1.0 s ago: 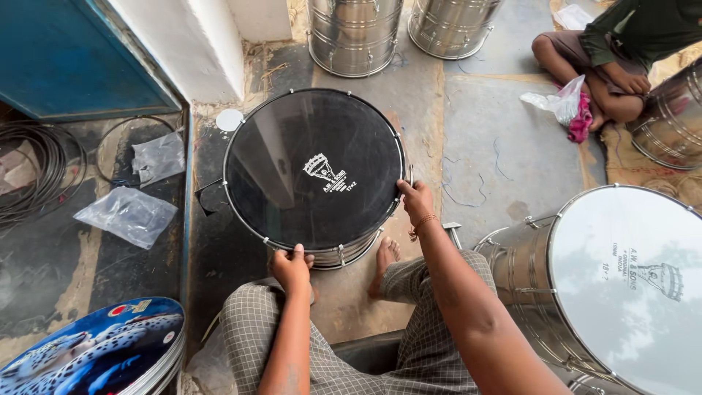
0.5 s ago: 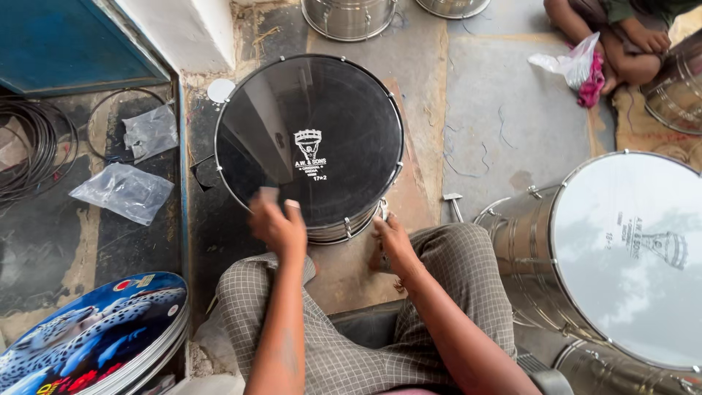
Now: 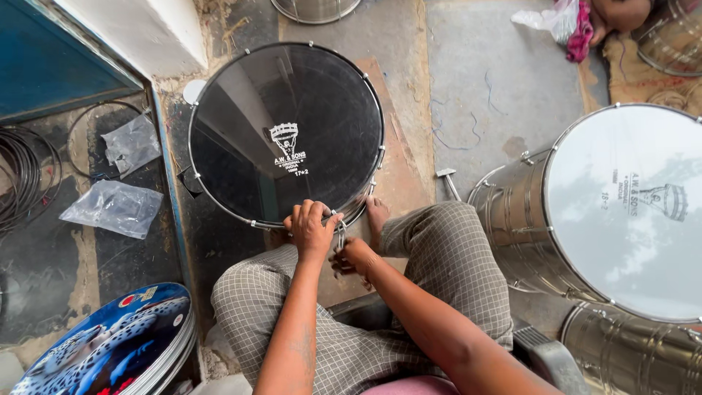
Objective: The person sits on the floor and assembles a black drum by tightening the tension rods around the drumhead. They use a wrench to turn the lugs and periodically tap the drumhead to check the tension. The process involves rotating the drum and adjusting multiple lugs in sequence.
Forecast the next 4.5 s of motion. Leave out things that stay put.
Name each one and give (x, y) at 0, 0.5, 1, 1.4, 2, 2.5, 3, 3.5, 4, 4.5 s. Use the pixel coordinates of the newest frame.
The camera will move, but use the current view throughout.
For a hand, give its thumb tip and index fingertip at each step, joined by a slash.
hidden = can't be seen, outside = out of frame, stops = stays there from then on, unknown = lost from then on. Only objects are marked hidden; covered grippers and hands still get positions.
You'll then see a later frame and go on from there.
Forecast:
small metal wrench: (340, 240) (354, 216) (336, 237) (345, 230) (338, 235) (350, 221) (340, 233) (355, 219) (370, 206) hidden
right hand: (337, 252)/(335, 250) (355, 215)/(361, 212) (332, 245)/(332, 242) (346, 235)/(342, 232) (329, 242)/(329, 240) (359, 217)/(360, 215) (330, 240)/(330, 236) (330, 229)/(326, 232) (370, 220)/(376, 205) (329, 232)/(328, 230)

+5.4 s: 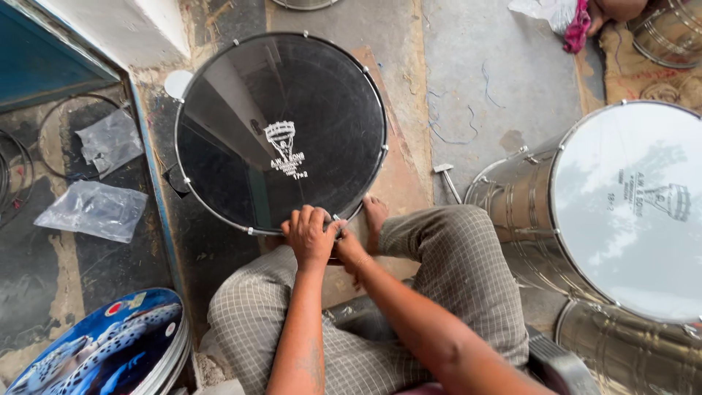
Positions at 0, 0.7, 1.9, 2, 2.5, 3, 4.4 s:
small metal wrench: hidden (403, 192) (359, 227) (358, 235) (347, 262) hidden hidden
left hand: (343, 220)/(325, 220) (244, 214)/(237, 219) (176, 229)/(187, 218) (196, 227)/(200, 220) (344, 227)/(336, 221) (336, 227)/(327, 222) (336, 229)/(328, 223)
right hand: (328, 238)/(328, 237) (396, 195)/(397, 196) (351, 230)/(351, 231) (355, 231)/(350, 231) (345, 267)/(344, 263) (313, 247)/(311, 244) (348, 224)/(347, 230)

